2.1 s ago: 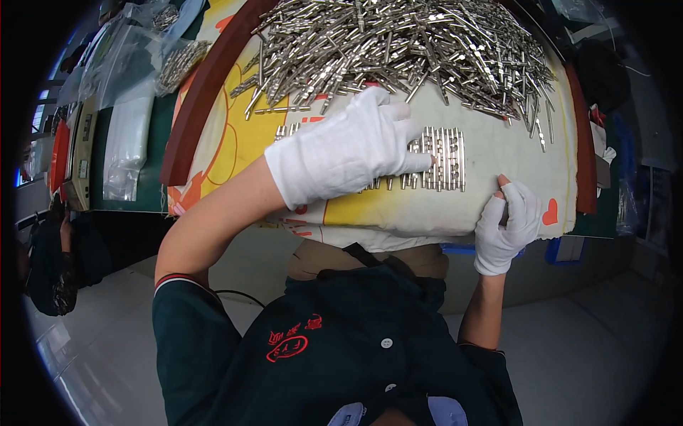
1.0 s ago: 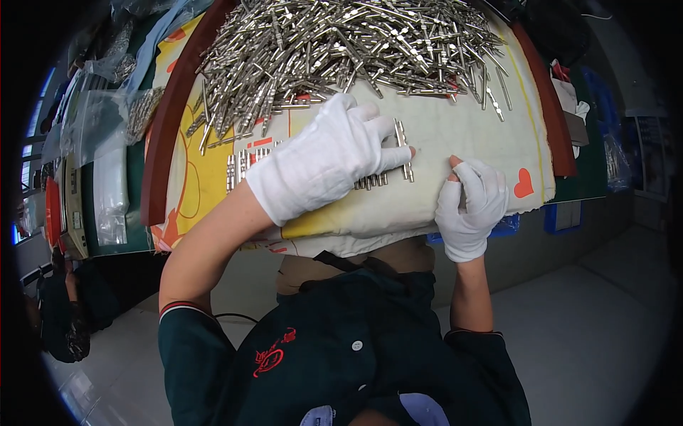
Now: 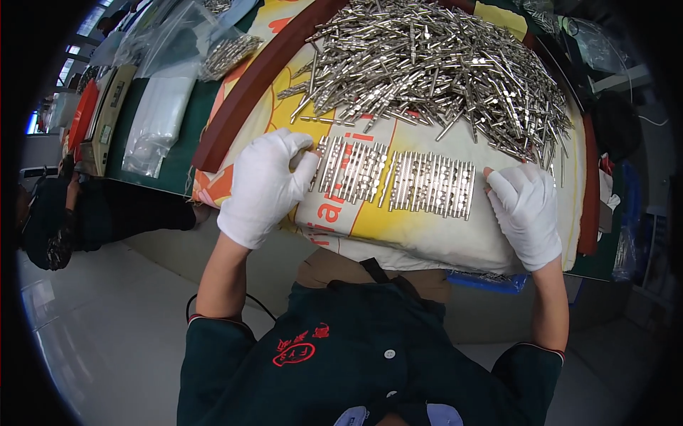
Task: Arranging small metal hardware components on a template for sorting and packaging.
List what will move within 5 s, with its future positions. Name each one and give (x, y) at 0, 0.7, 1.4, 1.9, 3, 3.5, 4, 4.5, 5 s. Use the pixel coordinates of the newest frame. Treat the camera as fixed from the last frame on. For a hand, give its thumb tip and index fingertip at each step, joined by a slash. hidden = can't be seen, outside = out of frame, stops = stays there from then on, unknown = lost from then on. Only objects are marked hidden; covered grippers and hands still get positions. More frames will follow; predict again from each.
bundle of metal pins: (393, 177) (394, 178) (362, 149) (371, 151) (371, 140) (360, 130) (373, 142) (385, 155) (389, 159)
left hand: (308, 155)/(304, 146) (325, 161)/(322, 150) (352, 173)/(338, 149) (371, 181)/(337, 152) (337, 150)/(337, 142) (338, 133)/(339, 135) (347, 142)/(352, 133) (410, 170)/(399, 145) (404, 180)/(409, 139)
right hand: (496, 188)/(490, 173) (473, 194)/(458, 174) (379, 179)/(360, 163) (396, 160)/(373, 155) (416, 119)/(401, 83) (421, 115)/(411, 82) (425, 113)/(414, 84) (415, 154)/(417, 93) (385, 186)/(377, 110)

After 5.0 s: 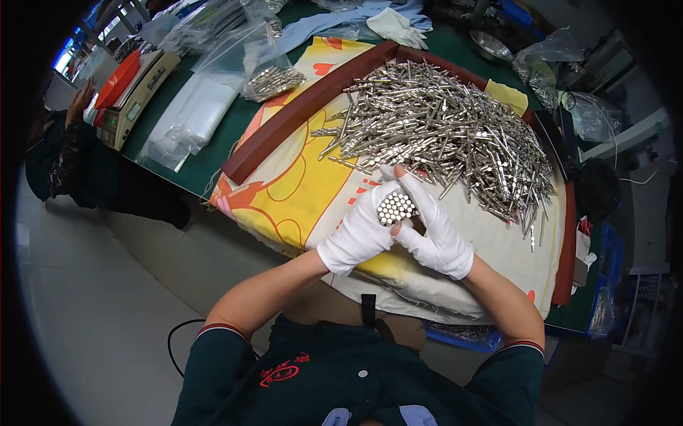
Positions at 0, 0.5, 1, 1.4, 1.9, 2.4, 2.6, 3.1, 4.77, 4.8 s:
left hand: (405, 228)/(414, 194) (410, 230)/(415, 197) (406, 231)/(412, 192) (404, 229)/(409, 189) (402, 230)/(410, 209) (405, 228)/(411, 197) (407, 227)/(412, 200) (409, 234)/(416, 201) (385, 229)/(390, 181) (387, 229)/(392, 180)
right hand: (390, 229)/(396, 165) (393, 233)/(394, 172) (394, 231)/(392, 169) (395, 231)/(393, 169) (377, 208)/(375, 184) (403, 182)/(379, 186) (402, 191)/(381, 184) (408, 214)/(397, 169) (365, 215)/(386, 205) (365, 215)/(386, 206)

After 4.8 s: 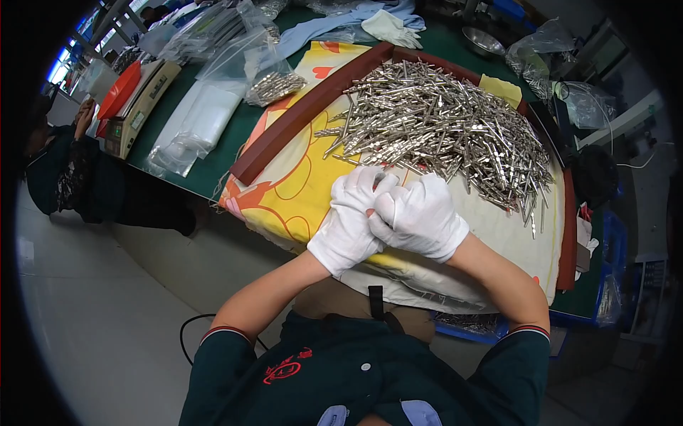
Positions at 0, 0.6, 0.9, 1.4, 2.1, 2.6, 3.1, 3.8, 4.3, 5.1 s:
bundle of metal pins: hidden (412, 193) (434, 159) (432, 164) (428, 163) (423, 162) (423, 164) (424, 163) (423, 165) (431, 224)
left hand: (390, 222)/(393, 174) (432, 226)/(432, 212) (448, 188)/(442, 188) (437, 190)/(439, 190) (434, 184)/(442, 183) (432, 181)/(441, 185) unknown
right hand: (369, 209)/(389, 199) (400, 170)/(414, 182) (440, 136)/(438, 134) (418, 165)/(414, 169) (425, 159)/(423, 176) (443, 145)/(424, 171) (451, 143)/(428, 177) (433, 165)/(425, 175) (435, 159)/(422, 173) (443, 217)/(419, 187)

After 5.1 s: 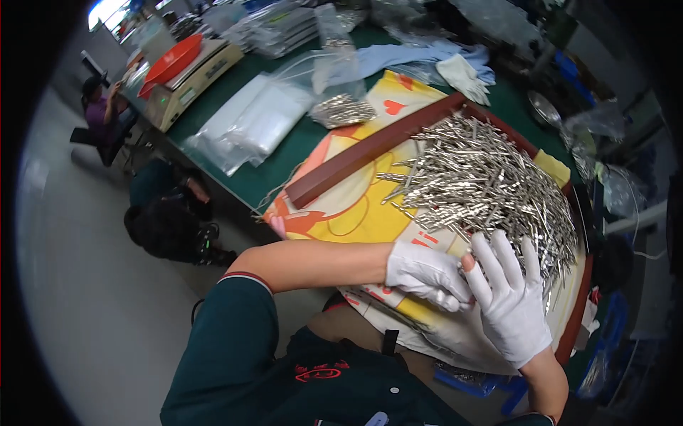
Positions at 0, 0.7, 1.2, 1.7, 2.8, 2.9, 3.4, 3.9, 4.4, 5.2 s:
bundle of metal pins: (470, 293) (518, 278) (502, 269) (486, 268) (477, 276) (479, 280) (477, 274) (484, 283) (483, 264) (477, 246)
left hand: (471, 303)/(467, 302) (482, 323)/(485, 256) (495, 295)/(496, 269) (488, 288)/(487, 273) (467, 289)/(482, 243) (464, 290)/(477, 250) (454, 281)/(457, 244) (454, 307)/(459, 245) (478, 303)/(482, 292) (479, 272)/(479, 273)
right hand: (482, 289)/(471, 260) (495, 251)/(505, 238) (464, 258)/(483, 230) (461, 296)/(492, 258) (452, 276)/(469, 260) (457, 276)/(469, 266) (466, 259)/(466, 266) (481, 269)/(480, 274) (474, 241)/(478, 249) (470, 244)/(462, 243)

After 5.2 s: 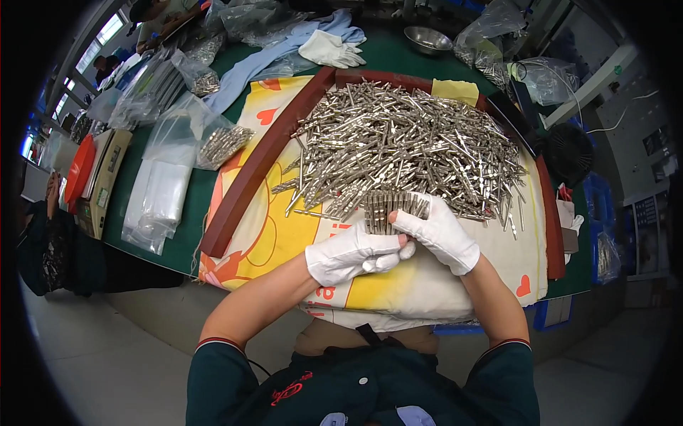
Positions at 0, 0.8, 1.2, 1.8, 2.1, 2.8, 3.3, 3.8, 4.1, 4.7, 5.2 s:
bundle of metal pins: (393, 213) (392, 213) (391, 212) (392, 213) (393, 213) (409, 222) (412, 252) (421, 247) (286, 110) (198, 110) (216, 144)
left hand: (406, 239)/(407, 239) (404, 237)/(410, 235) (403, 236)/(412, 229) (401, 233)/(412, 229) (404, 236)/(414, 236) (411, 273)/(416, 269) (150, 128)/(139, 136) (167, 141)/(173, 156) (169, 136)/(171, 140) (171, 123)/(177, 128) (168, 128)/(177, 130)
right hand: (385, 214)/(379, 216) (390, 213)/(385, 218) (393, 212)/(385, 218) (398, 204)/(384, 212) (405, 198)/(392, 217) (389, 245)/(385, 232) (386, 269)/(386, 260) (401, 223)/(402, 218) (261, 145)/(266, 130) (201, 137)/(199, 135) (202, 155)/(197, 147)

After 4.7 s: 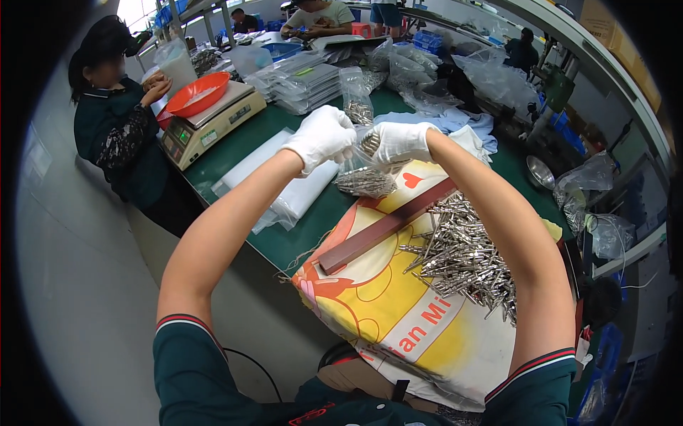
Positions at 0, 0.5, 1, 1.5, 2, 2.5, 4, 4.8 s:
bundle of metal pins: (372, 143) (356, 176) hidden hidden hidden hidden hidden hidden
handful of loose metal pins: hidden hidden hidden hidden hidden hidden (466, 325) (449, 335)
left hand: (349, 137)/(349, 145) (344, 139)/(345, 146) (344, 135)/(345, 140) (336, 123)/(333, 128) (349, 127)/(339, 139) (423, 296)/(420, 283) (449, 329)/(446, 306) (429, 353)/(450, 320)
right hand: (364, 167)/(360, 163) (340, 177)/(336, 166) (351, 156)/(351, 148) (401, 147)/(396, 147) (407, 145)/(401, 141) (494, 307)/(494, 301) (466, 358)/(467, 345) (462, 335)/(457, 327)

